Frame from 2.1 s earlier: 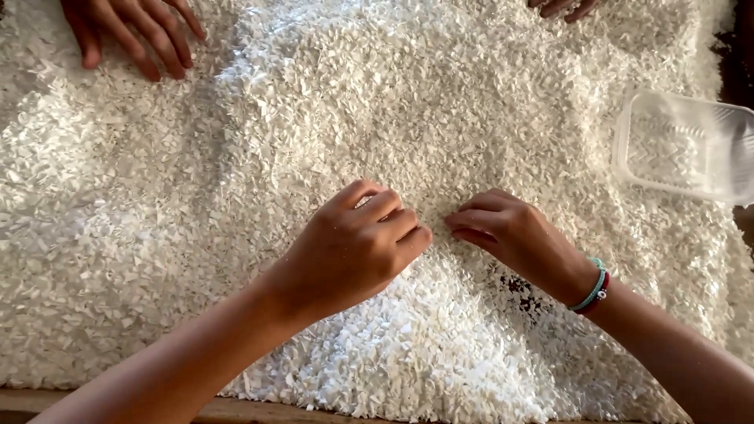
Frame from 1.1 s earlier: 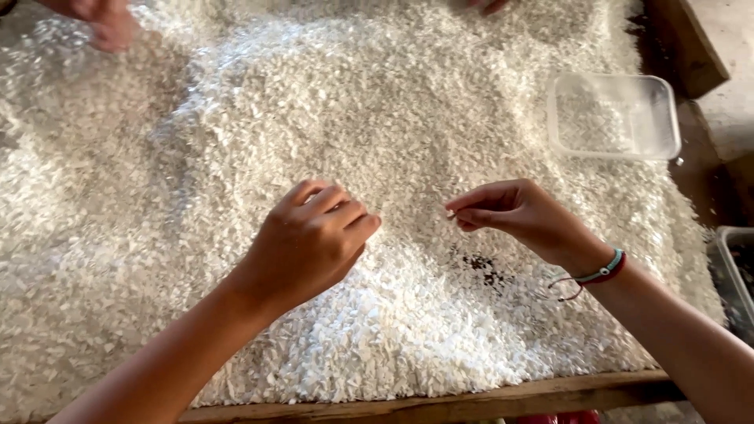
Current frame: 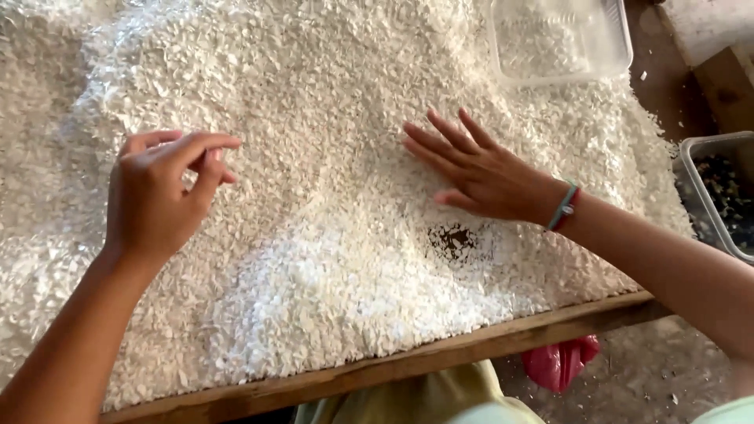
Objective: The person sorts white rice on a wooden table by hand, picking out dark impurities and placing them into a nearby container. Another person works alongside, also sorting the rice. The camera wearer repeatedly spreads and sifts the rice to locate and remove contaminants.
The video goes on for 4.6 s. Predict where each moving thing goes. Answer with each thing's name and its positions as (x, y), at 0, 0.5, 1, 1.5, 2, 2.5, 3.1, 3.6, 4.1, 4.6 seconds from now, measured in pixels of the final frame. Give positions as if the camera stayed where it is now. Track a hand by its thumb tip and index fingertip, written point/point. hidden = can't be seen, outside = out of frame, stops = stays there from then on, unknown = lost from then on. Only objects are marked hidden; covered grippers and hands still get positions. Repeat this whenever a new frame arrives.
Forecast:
pile of white rice-like flakes: (330, 153) (338, 150) (347, 155) (351, 161) (351, 161) (351, 161) (351, 161) (351, 161) (351, 161) (325, 127)
tiny dark impurity: hidden hidden hidden (409, 244) (410, 243) (423, 236) (478, 172) outside hidden hidden
left hand: (219, 150)/(234, 140) (233, 166)/(250, 157) (237, 169)/(252, 154) (243, 168)/(260, 158) (247, 172)/(264, 162) (248, 173)/(265, 163) (253, 183)/(271, 172) (280, 201)/(300, 186) (281, 203)/(302, 197) (260, 184)/(281, 184)
right hand: (432, 211)/(404, 150) (479, 298)/(442, 316) (451, 162)/(414, 131) (425, 255)/(415, 243) (422, 255)/(407, 241) (427, 245)/(427, 236) (493, 170)/(492, 170) outside (751, 195)/(738, 179) (400, 253)/(360, 218)

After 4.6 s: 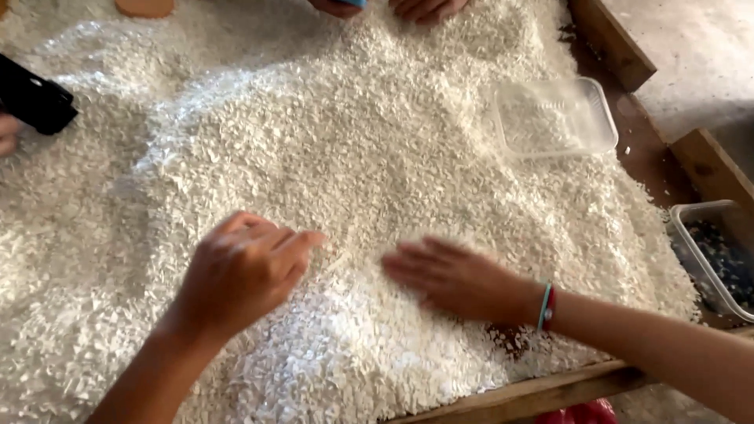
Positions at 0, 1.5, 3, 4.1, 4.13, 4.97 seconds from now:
pile of white rice-like flakes: (353, 188) (352, 198) (345, 194) (323, 208) (319, 215) (331, 167)
left hand: (299, 238)/(317, 238) (285, 252)/(297, 248) (276, 243)/(288, 235) (281, 246)/(280, 244) (283, 246)/(281, 244) (310, 249)/(320, 212)
right hand: (419, 306)/(383, 271) (452, 319)/(417, 277) (348, 290)/(310, 281) (410, 263)/(383, 211) (417, 267)/(390, 215) (446, 248)/(422, 233)

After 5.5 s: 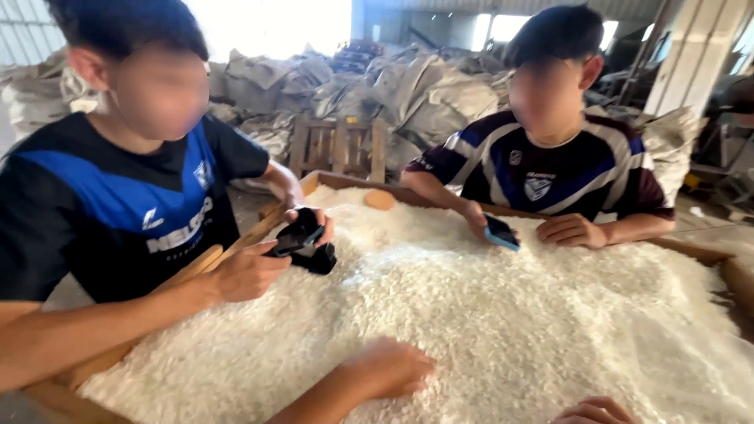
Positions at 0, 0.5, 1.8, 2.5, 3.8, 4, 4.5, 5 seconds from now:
pile of white rice-like flakes: (459, 342) (451, 352) (451, 352) (451, 352) (464, 388) (464, 381) (460, 378) (457, 364)
left hand: (421, 385)/(424, 377) (406, 376)/(413, 376) (392, 350)/(413, 352) (396, 367)/(420, 361) (402, 355)/(396, 364) (399, 355)/(403, 359) (398, 400)/(397, 398) (380, 407)/(376, 410)

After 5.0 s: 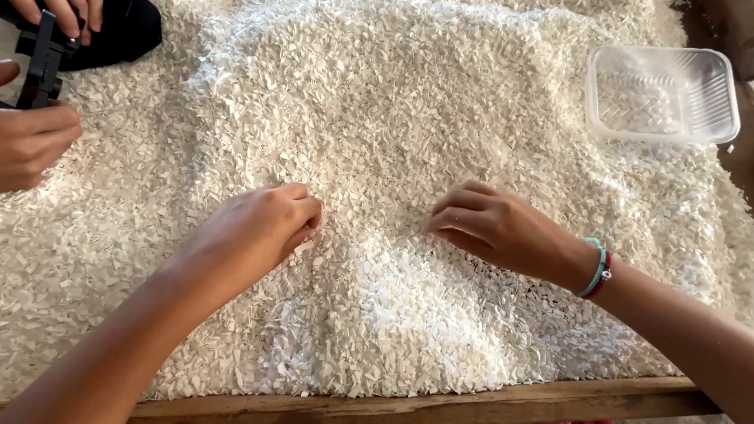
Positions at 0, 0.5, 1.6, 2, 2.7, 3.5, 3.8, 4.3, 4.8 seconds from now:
pile of white rice-like flakes: (389, 159) (387, 158) (367, 156) (363, 159) (355, 160) (355, 153) (358, 163) (373, 161) (386, 174)
left hand: (300, 238)/(296, 240) (303, 243)/(299, 242) (222, 203)/(234, 198) (227, 208)/(236, 201) (222, 189)/(259, 183) (248, 207)/(274, 196) (247, 199)/(265, 189) (435, 237)/(464, 194) (308, 238)/(311, 182)
right hand: (440, 240)/(429, 235) (415, 189)/(383, 146) (434, 186)/(411, 140) (513, 272)/(498, 205) (362, 278)/(309, 283) (334, 245)/(292, 219) (409, 195)/(390, 139) (564, 181)/(542, 152) (538, 184)/(542, 186)

